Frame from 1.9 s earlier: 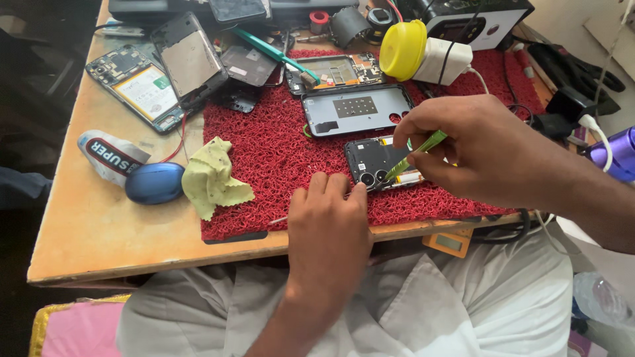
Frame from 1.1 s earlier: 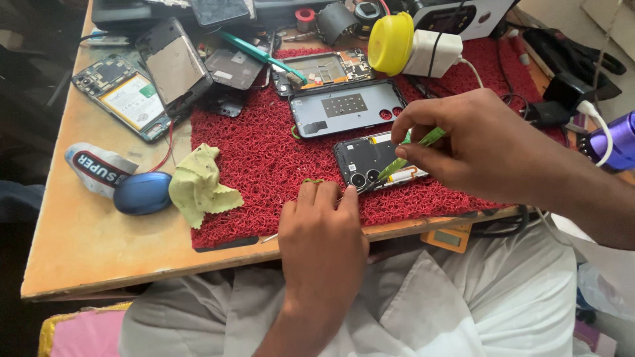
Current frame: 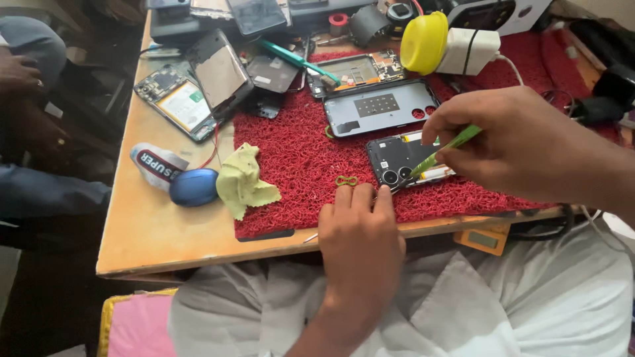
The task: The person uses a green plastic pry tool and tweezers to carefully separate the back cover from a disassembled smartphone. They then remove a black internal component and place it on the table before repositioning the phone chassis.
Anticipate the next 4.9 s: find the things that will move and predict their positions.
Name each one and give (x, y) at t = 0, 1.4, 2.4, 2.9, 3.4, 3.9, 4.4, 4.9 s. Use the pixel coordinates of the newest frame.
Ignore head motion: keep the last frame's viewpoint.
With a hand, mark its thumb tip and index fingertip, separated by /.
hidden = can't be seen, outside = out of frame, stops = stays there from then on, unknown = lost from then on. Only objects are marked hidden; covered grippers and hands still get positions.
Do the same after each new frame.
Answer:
lime green precision screwdriver: (442, 154) (426, 156) (463, 86) (505, 109) (459, 221) (566, 112) (550, 121) (548, 120)
silver metal tweezers: (353, 213) (342, 207) (340, 148) (323, 115) (307, 127) (323, 145) (310, 130) (424, 174)
left hand: (385, 223)/(378, 189) (375, 204)/(373, 180) (373, 157)/(377, 134) (350, 125)/(360, 110) (341, 111)/(341, 99) (337, 136)/(334, 112) (315, 123)/(265, 85) (395, 179)/(365, 150)
right hand: (428, 158)/(419, 136) (411, 155)/(415, 137) (451, 94)/(445, 70) (498, 113)/(503, 94) (431, 195)/(402, 151) (567, 120)/(579, 116) (547, 132)/(561, 133) (447, 183)/(440, 163)

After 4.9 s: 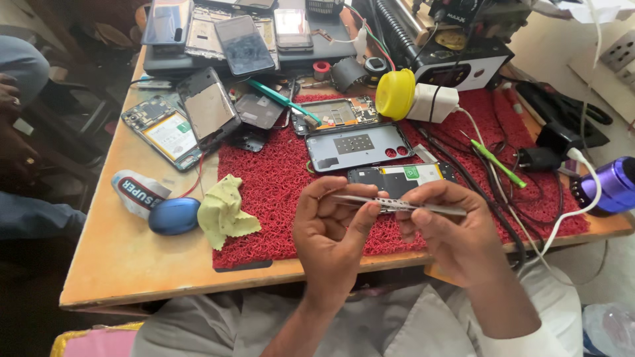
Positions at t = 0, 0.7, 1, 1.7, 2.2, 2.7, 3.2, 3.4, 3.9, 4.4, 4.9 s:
lime green precision screwdriver: (495, 162) (518, 148) (437, 168) (390, 168) (390, 169) (386, 173) (380, 165) (386, 162) (383, 160) (398, 155) (503, 157)
silver metal tweezers: (397, 204) (299, 198) hidden hidden hidden hidden hidden hidden hidden hidden hidden
left hand: (372, 208)/(346, 183) (305, 183)/(309, 170) (327, 188)/(312, 165) (349, 210)/(338, 182) (349, 208)/(336, 183) (349, 209)/(338, 184) (350, 206)/(338, 182) (351, 206)/(339, 182) (351, 206)/(340, 182) (349, 206)/(338, 182) (318, 207)/(332, 184)
right hand: (417, 213)/(411, 195) (520, 161)/(522, 154) (447, 167)/(441, 158) (381, 169)/(391, 160) (384, 166)/(407, 168) (373, 163)/(428, 172) (379, 177)/(383, 165) (378, 163)/(380, 154) (380, 169)/(369, 154) (401, 164)/(392, 150) (502, 158)/(511, 155)

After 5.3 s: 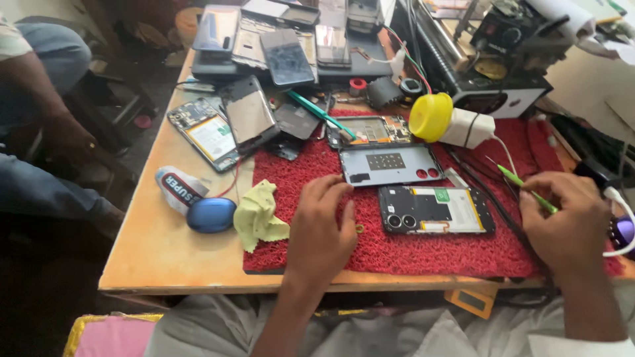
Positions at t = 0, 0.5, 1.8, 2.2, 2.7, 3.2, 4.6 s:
black internal component plate: (383, 91) (383, 91) (386, 80) (390, 77) (397, 70) (404, 59) (421, 174)
dark green handled screwdriver: hidden hidden (374, 78) (374, 80) (380, 70) (386, 60) (392, 158)
left hand: (349, 204)/(345, 186) (354, 205)/(343, 187) (358, 207)/(344, 181) (359, 206)/(344, 182) (359, 207)/(345, 183) (359, 206)/(344, 183) (406, 181)/(403, 181)
right hand: (520, 195)/(527, 190) (403, 120)/(397, 90) (394, 101)/(383, 67) (386, 91)/(383, 67) (391, 72)/(390, 68) (398, 48)/(401, 66) (425, 164)/(402, 160)

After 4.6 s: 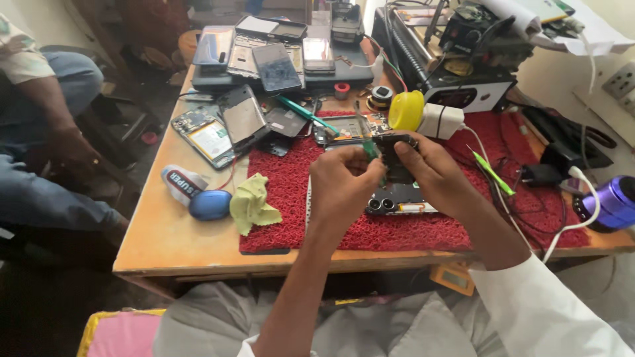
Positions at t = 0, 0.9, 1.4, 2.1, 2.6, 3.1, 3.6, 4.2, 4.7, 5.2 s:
black internal component plate: (395, 156) (384, 166) (388, 155) (391, 156) (425, 157) (421, 157) (383, 168) (383, 172) (385, 165) (383, 164)
dark green handled screwdriver: (368, 142) (314, 160) (324, 169) stops
left hand: (378, 160)/(378, 162) (325, 169)/(328, 166) (334, 169)/(318, 158) (360, 177)/(359, 178) (344, 103)/(341, 104) (322, 141)/(319, 140) (322, 169)/(317, 157) (321, 176)/(318, 171) stops
right hand: (396, 145)/(379, 145) (385, 162)/(374, 151) (398, 138)/(377, 144) (405, 138)/(381, 146) (443, 141)/(418, 145) (436, 142)/(414, 149) (383, 158)/(369, 152) (381, 165)/(371, 160) (385, 155)/(373, 152) (383, 153)/(372, 152)

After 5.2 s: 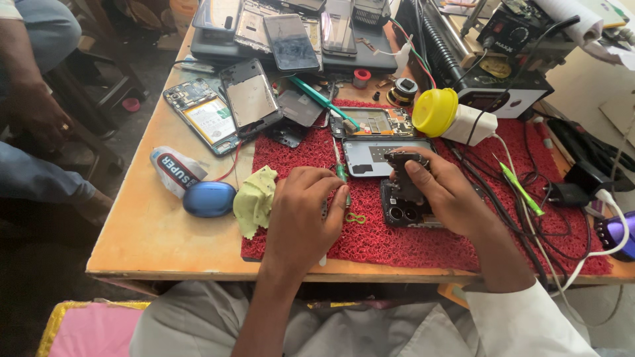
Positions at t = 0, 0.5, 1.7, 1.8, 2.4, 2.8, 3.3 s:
black internal component plate: (408, 175) (415, 175) (436, 187) (438, 190) (442, 188) (438, 191) (421, 184)
right hand: (412, 163)/(395, 159) (422, 162)/(403, 158) (441, 184)/(425, 163) (442, 188)/(426, 163) (443, 183)/(428, 163) (440, 186)/(428, 164) (427, 180)/(411, 161)

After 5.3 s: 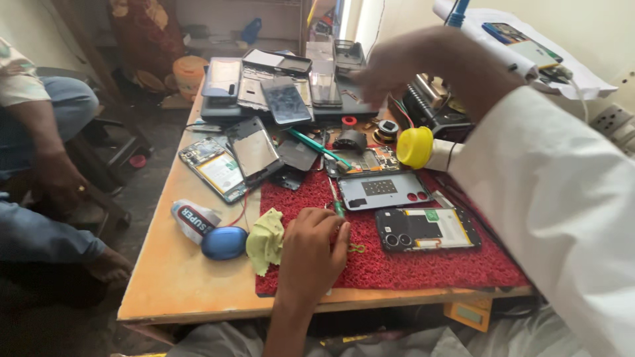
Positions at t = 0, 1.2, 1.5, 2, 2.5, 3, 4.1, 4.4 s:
lime green precision screwdriver: (503, 209) (503, 209) (503, 209) (507, 212) (451, 199) (412, 204) (403, 211) (404, 207)
left hand: (347, 226)/(344, 224) (355, 232)/(348, 212) (358, 230)/(352, 214) (358, 230)/(352, 216) (359, 233)/(353, 222) stops
right hand: (362, 91)/(368, 94) (571, 228)/(531, 213) (545, 235)/(522, 214) (514, 227)/(524, 219) (468, 192)/(467, 186) (414, 194)/(421, 186) (397, 204)/(428, 209) (397, 211)/(415, 201)

